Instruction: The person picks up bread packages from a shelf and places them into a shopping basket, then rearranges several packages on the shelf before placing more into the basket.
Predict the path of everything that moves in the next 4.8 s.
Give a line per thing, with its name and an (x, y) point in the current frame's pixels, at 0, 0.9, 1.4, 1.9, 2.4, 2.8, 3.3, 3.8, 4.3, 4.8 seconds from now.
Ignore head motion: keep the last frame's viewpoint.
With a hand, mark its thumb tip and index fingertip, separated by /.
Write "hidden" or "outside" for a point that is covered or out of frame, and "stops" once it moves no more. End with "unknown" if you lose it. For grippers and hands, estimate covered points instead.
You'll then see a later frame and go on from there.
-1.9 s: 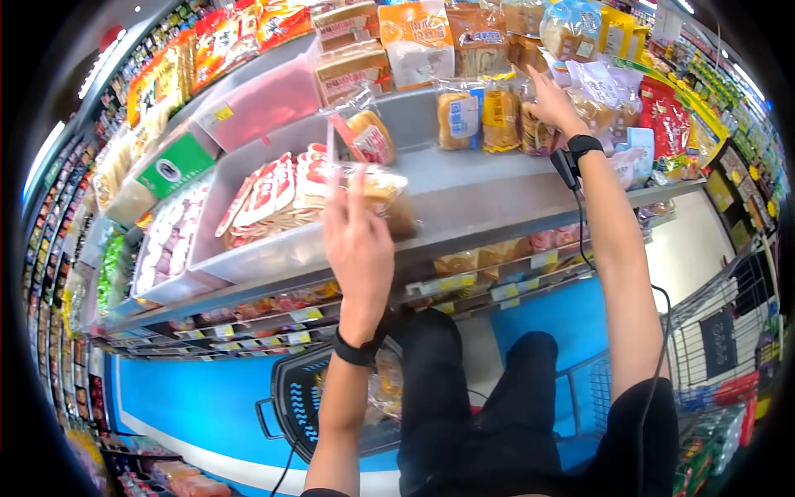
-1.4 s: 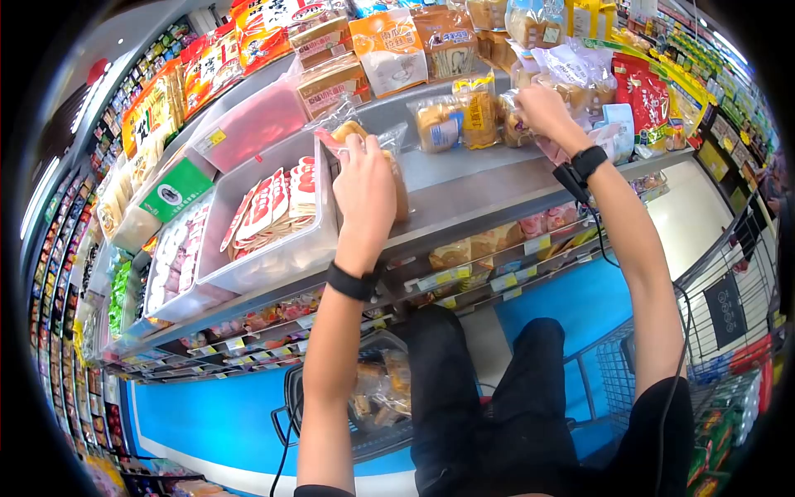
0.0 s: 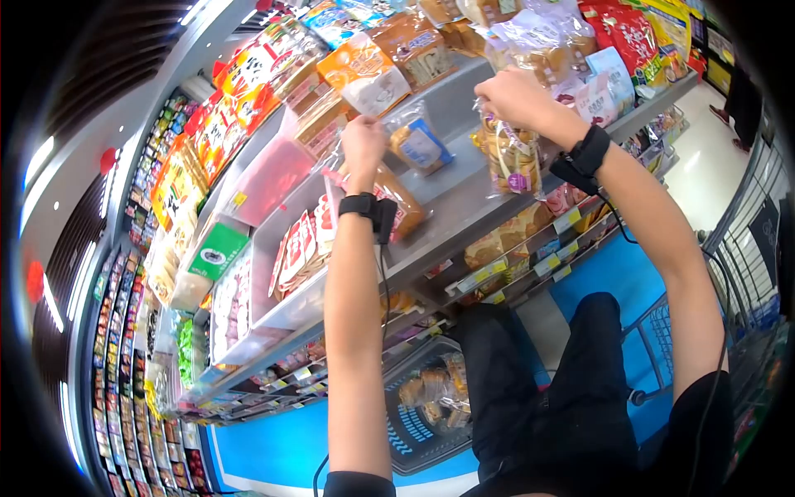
yellow-label bread package: (482, 140) (482, 140) (506, 136) (417, 111) (424, 124) (423, 132) (410, 136) (385, 121) (434, 141) (399, 127)
blue-label bread package: (419, 143) (434, 157) (429, 127) stops
purple swirl bread package: (511, 154) (514, 145) (541, 147) (545, 152) (536, 160) stops
left hand: (378, 119)/(377, 121) (436, 99)/(430, 95) (520, 135)/(493, 112) (433, 110)/(395, 117) (436, 112)/(397, 126) (438, 122)/(393, 130) (429, 132)/(381, 138) (404, 111)/(354, 119) (442, 134)/(415, 125) (425, 124)/(371, 124)
right hand: (485, 101)/(489, 95) (516, 93)/(522, 84) (552, 101)/(560, 93) (545, 107)/(554, 100) (527, 112)/(533, 105) (528, 114)/(534, 106) (531, 114)/(539, 106) (532, 115)/(539, 105) (533, 116)/(539, 106) (540, 116)/(543, 107)

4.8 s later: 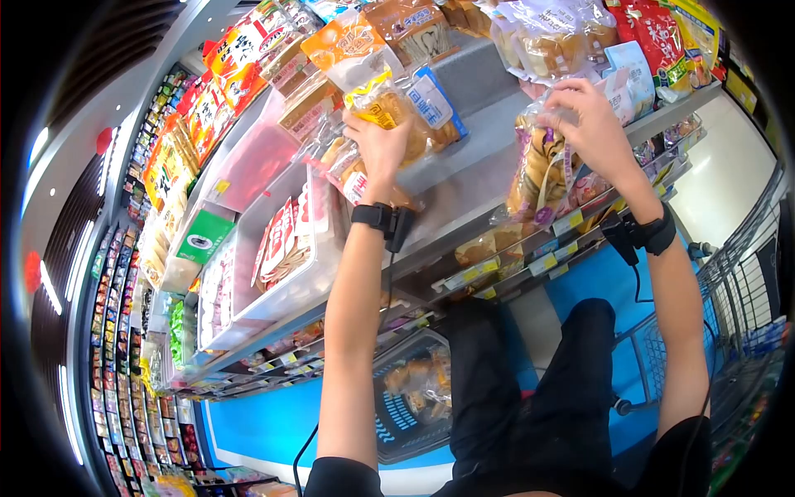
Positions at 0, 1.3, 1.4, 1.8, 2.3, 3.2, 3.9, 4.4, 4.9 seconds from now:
red-label bread package: (352, 178) (352, 178) (352, 178) (352, 178) (352, 178) (352, 178) (330, 189) (333, 180) (340, 192)
yellow-label bread package: (385, 114) (373, 133) (373, 133) (356, 129) (361, 126) (388, 134) stops
purple swirl bread package: (542, 168) (466, 107) (464, 106) (463, 106) (464, 92) (469, 89) (483, 87) stops
left hand: (414, 112)/(355, 109) (384, 145)/(352, 121) (384, 145)/(357, 122) (383, 143)/(377, 140) (388, 144)/(382, 144) (431, 186)/(430, 183) (384, 182)/(378, 162) (380, 180)/(373, 162) (331, 186)/(313, 141)
right hand: (547, 114)/(551, 104) (443, 66)/(440, 63) (445, 63)/(435, 58) (457, 67)/(449, 24) (458, 108)/(468, 45) (475, 95)/(480, 43) (417, 174)/(420, 167) (476, 175)/(478, 169) (482, 179)/(484, 175)

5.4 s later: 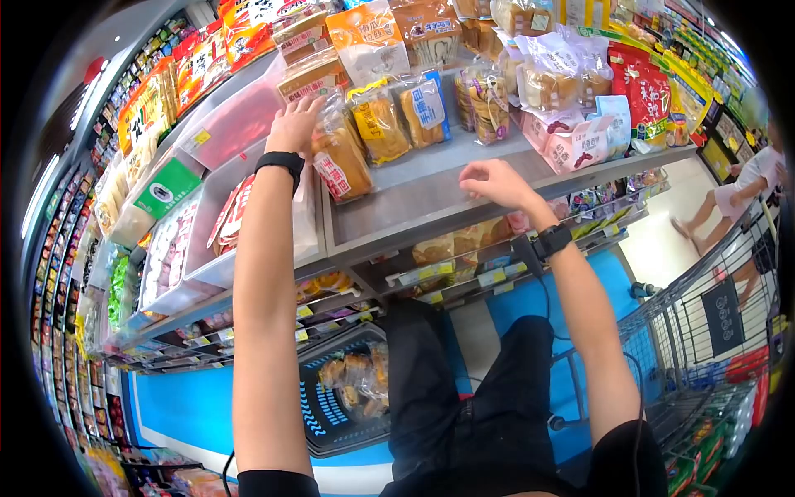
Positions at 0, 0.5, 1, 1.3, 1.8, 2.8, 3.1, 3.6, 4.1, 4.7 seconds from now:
yellow-label bread package: (379, 123) (379, 123) (372, 109) (373, 108) (382, 106) hidden hidden hidden (388, 119) (388, 119)
purple swirl bread package: (482, 102) (482, 102) (479, 99) (479, 99) (482, 95) hidden hidden hidden (467, 93) (467, 93)
green-label bread package: hidden hidden hidden hidden hidden (333, 370) (325, 363) (381, 337) (419, 293) (461, 283)
left hand: (307, 150)/(323, 95) (356, 92)/(354, 91) (393, 136)/(378, 131) (400, 138)/(377, 121) (410, 137)/(385, 118) (333, 366)/(324, 360) (322, 369)/(316, 371) (389, 397)/(392, 391) (396, 331)/(387, 312) (405, 255)/(399, 243)
right hand: (463, 182)/(464, 181) (468, 164)/(471, 170) (473, 122)/(507, 103) (471, 114)/(505, 102) (475, 111)/(497, 114) (384, 366)/(390, 364) (366, 372)/(373, 371) (385, 331)/(374, 328) (415, 324)/(412, 296) (513, 244)/(487, 233)

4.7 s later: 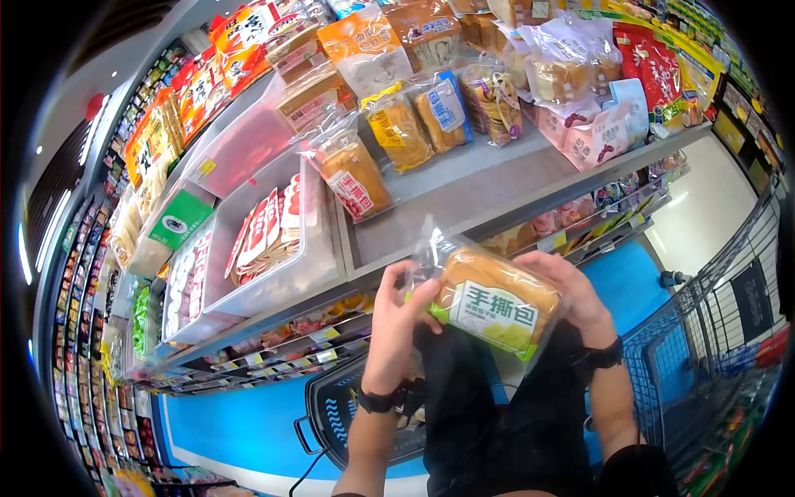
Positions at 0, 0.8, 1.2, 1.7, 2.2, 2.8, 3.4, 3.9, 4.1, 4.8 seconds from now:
yellow-label bread package: (399, 129) (379, 112) (381, 125) (380, 141) (388, 137) (370, 147) stops
blue-label bread package: (441, 113) (441, 113) (441, 113) (441, 113) (427, 114) (417, 133) (417, 133) (424, 121) (433, 119) (445, 108)
green-label bread package: (491, 302) (508, 112) (495, 130) (494, 135) (471, 87) (422, 59) (406, 89) (412, 94) (415, 99) (430, 125)
left hand: (428, 277)/(421, 263) (422, 111)/(402, 104) (412, 113)/(403, 99) (400, 114)/(386, 101) (431, 134)/(417, 125) (396, 117)/(380, 101) (400, 99)/(373, 87) (415, 106)/(399, 85) (422, 98)/(398, 78) (423, 74)/(407, 77)
right hand: (543, 256)/(514, 245) (505, 127)/(523, 103) (485, 146)/(506, 118) (486, 142)/(507, 118) (470, 92)/(488, 66) (420, 63)/(446, 36) (409, 97)/(426, 69) (447, 100)/(430, 67) (448, 99)/(436, 67) (449, 118)/(464, 107)

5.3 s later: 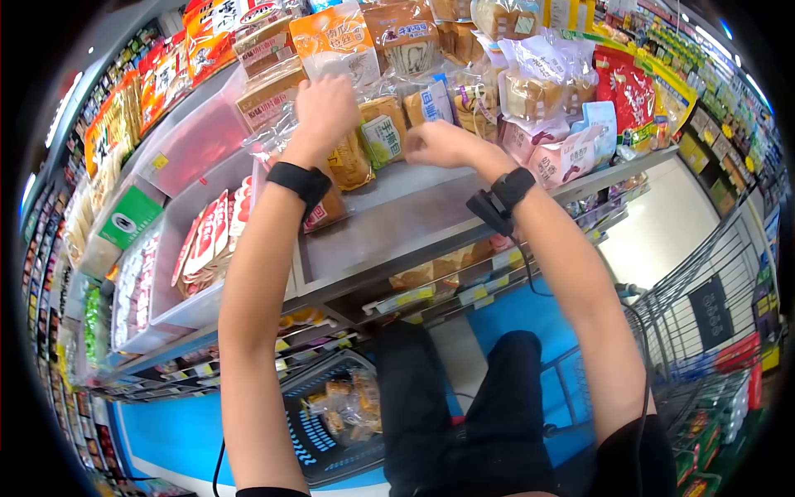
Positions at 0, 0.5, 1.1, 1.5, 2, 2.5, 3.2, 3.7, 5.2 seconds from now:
yellow-label bread package: (349, 159) (348, 151) (346, 160) (337, 133) (336, 137) hidden hidden hidden (341, 143)
purple swirl bread package: hidden hidden hidden hidden hidden (338, 422) (375, 420) (339, 426) (503, 129)
left hand: (353, 96)/(344, 74) (330, 107)/(328, 98) (333, 114)/(338, 91) (363, 158)/(363, 152) (371, 167)/(367, 161) (296, 379)/(306, 384) (358, 414)/(352, 403) (327, 417)/(323, 417) (362, 398)/(358, 390)
right hand: (412, 158)/(409, 146) (365, 126)/(364, 89) (381, 95)/(362, 81) (387, 94)/(363, 82) (381, 103)/(359, 84) (416, 239)/(405, 226) (391, 386)/(395, 384) (380, 395)/(381, 388) (480, 146)/(521, 123)

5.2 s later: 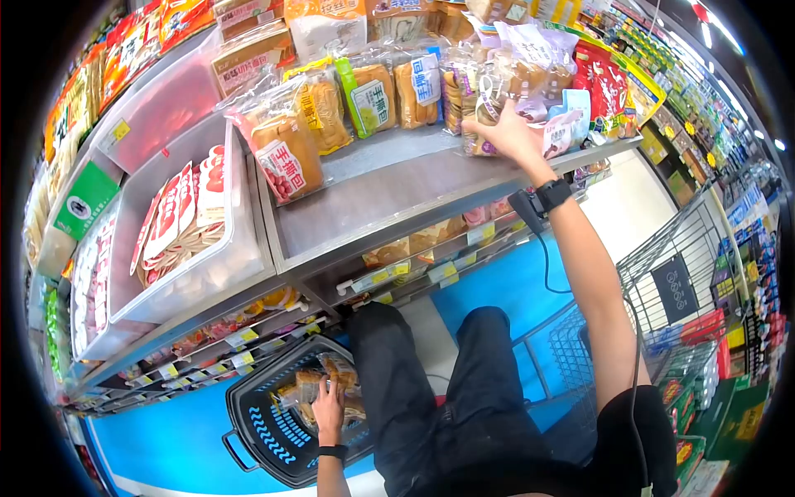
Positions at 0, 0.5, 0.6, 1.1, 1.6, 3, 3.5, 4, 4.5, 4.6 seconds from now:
purple swirl bread package: (489, 106) (488, 107) (490, 110) (480, 100) (480, 100) (480, 100) (480, 100) (480, 100) (472, 100) (473, 99)
yellow cake package with blue trim: (316, 388) (317, 376) (312, 376) (371, 316) (416, 275) (422, 104) (429, 99) (428, 104) stops
left hand: (341, 385)/(335, 377) (306, 379)/(304, 380) (295, 379)/(296, 383) (283, 309)/(303, 323) (351, 225)/(361, 235) (341, 187)/(336, 177) (352, 187)/(344, 187) (350, 185)/(343, 187) (352, 186)/(345, 188) (358, 210)/(353, 207)
right hand: (467, 120)/(506, 101) (478, 127)/(504, 113) (492, 120)/(507, 112) (482, 156)/(486, 143) (440, 310)/(442, 241) (424, 111)/(445, 79) (398, 114)/(414, 95) (404, 114)/(421, 117) (471, 136)/(484, 132) (478, 138)/(489, 137)

